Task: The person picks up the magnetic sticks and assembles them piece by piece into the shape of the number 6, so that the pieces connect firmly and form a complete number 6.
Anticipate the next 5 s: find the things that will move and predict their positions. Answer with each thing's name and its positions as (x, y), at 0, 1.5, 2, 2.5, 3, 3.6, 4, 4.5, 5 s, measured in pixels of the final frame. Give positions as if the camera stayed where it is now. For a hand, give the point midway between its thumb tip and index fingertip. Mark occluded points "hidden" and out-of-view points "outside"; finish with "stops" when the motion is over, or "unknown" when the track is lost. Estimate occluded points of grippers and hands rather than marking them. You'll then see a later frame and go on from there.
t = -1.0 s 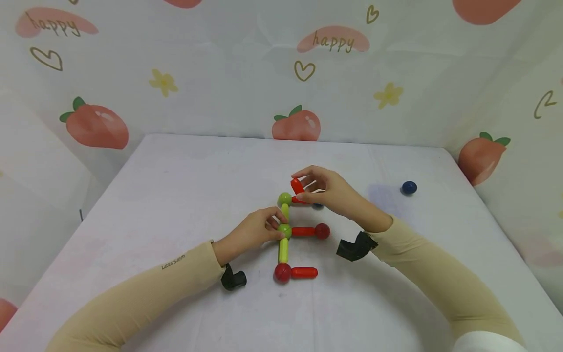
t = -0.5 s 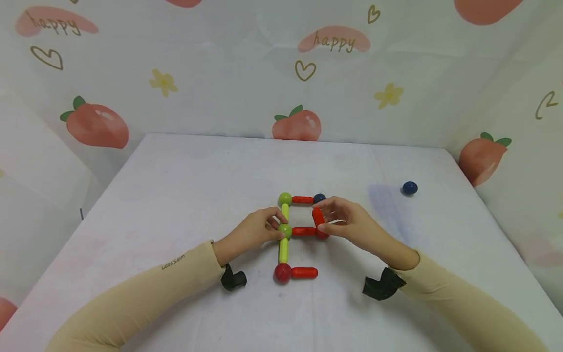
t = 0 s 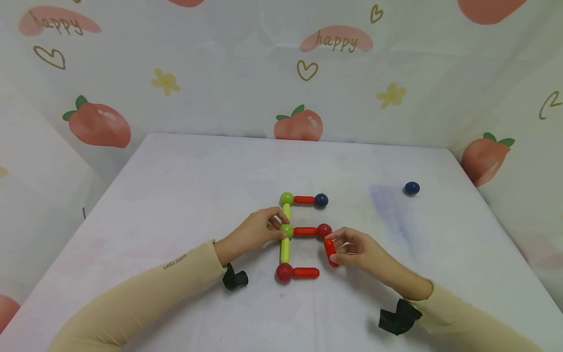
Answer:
left hand: (284, 232) (285, 232) (284, 232) (292, 246) (298, 278) stops
right hand: (327, 250) (325, 250) (324, 250) (324, 251) (325, 251) (326, 252) (340, 237) (395, 175) (412, 174)

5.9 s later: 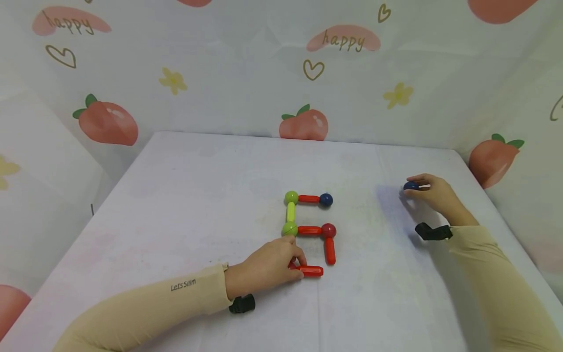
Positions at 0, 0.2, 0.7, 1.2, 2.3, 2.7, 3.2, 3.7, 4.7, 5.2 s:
dark blue magnetic ball: (411, 188) (403, 188) (368, 207) (341, 246) (331, 272) stops
right hand: (405, 186) (397, 186) (362, 208) (336, 250) (331, 268) (331, 251) (329, 252) stops

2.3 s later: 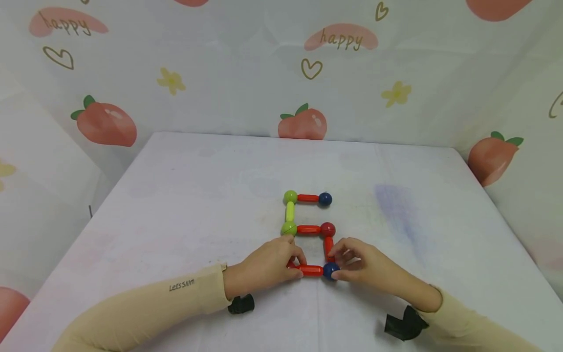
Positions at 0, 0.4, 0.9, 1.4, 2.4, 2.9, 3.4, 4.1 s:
right hand: (330, 267) (331, 250) stops

